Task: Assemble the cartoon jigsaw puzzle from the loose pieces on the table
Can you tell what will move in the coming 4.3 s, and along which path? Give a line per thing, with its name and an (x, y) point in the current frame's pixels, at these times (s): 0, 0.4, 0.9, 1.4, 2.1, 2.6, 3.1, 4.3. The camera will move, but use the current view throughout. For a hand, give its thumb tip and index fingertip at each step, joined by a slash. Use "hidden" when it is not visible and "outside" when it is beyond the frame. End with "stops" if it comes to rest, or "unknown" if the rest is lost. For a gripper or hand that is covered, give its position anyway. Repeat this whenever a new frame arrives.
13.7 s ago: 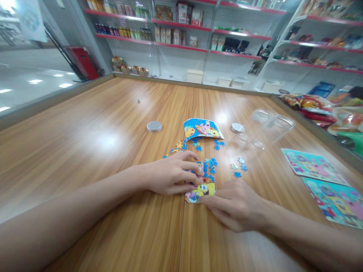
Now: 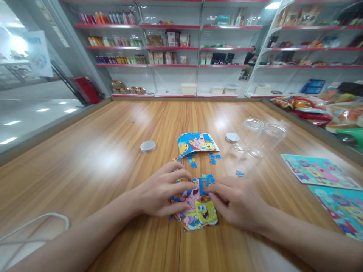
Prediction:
partly assembled cartoon puzzle: (195, 206) (195, 208) (191, 209) (191, 209) (191, 215) stops
left hand: (188, 205)/(193, 193) (189, 212)/(201, 203) (165, 156)/(170, 156) (164, 156)/(169, 156) (189, 198)/(197, 190) (189, 200)/(199, 199) (191, 199)/(198, 200) (196, 198)/(199, 198)
right hand: (213, 193)/(210, 195) (217, 189)/(212, 190) (214, 188)/(211, 185) (211, 201)/(205, 195) (213, 195)/(215, 198) (213, 200)/(206, 198) (212, 206)/(208, 207) (212, 208)/(208, 211)

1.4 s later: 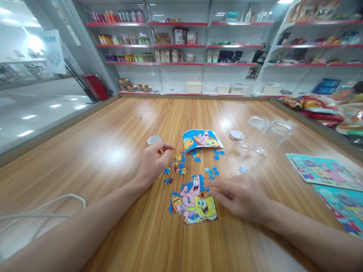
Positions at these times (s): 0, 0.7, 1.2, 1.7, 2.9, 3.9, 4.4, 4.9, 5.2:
left hand: (170, 150)/(174, 151) (193, 189)/(200, 183) (192, 191)/(202, 191) (194, 191)/(201, 192) (199, 190)/(202, 190) (190, 173)/(198, 176) (178, 155)/(178, 156) (194, 185)/(199, 185) (194, 187)/(202, 185)
right hand: (214, 193)/(208, 188) (216, 188)/(217, 191) (216, 193)/(209, 191) (214, 198)/(211, 200) (214, 200)/(210, 203) (219, 185)/(218, 189) (216, 181)/(213, 178) stops

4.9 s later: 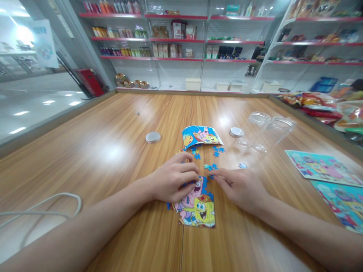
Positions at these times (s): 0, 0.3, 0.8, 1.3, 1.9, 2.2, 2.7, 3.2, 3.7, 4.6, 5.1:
partly assembled cartoon puzzle: (194, 202) (195, 202) (195, 201) (195, 201) (195, 201) (195, 201) (195, 201) (195, 201) (195, 201) (201, 203) (203, 203)
left hand: (194, 182)/(199, 181) (194, 184)/(202, 181) (187, 164)/(194, 163) (190, 164)/(192, 157) (190, 163)/(190, 151) (187, 162)/(190, 155) (186, 163)/(189, 158) (187, 172)/(194, 164) (187, 178)/(192, 177) (184, 175)/(192, 175) (185, 176)/(193, 178)
right hand: (217, 176)/(212, 175) (216, 177)/(213, 175) (219, 177)/(212, 174) (219, 177)/(213, 176) (220, 177)/(214, 176) (220, 177)/(214, 177) (220, 177)/(214, 177) (219, 179)/(212, 176) (216, 188)/(206, 185) (216, 199)/(227, 209) (217, 198)/(229, 209)

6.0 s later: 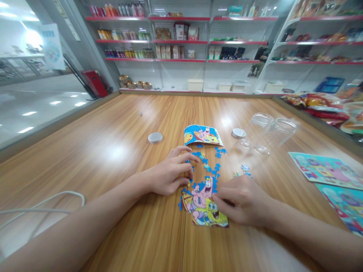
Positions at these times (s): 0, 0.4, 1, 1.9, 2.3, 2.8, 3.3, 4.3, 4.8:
left hand: (187, 181)/(191, 180) (191, 180)/(190, 181) (192, 178)/(194, 182) (186, 168)/(191, 172) (175, 150)/(179, 151) (178, 151)/(177, 152) (190, 165)/(196, 153) (195, 201)/(207, 196) (195, 199)/(202, 197)
right hand: (217, 198)/(228, 208) (216, 197)/(228, 207) (216, 198)/(227, 206) (216, 198)/(228, 207) (217, 198)/(228, 208) (217, 197)/(227, 208) (217, 196)/(226, 206) (222, 176)/(217, 177) (218, 191)/(221, 197)

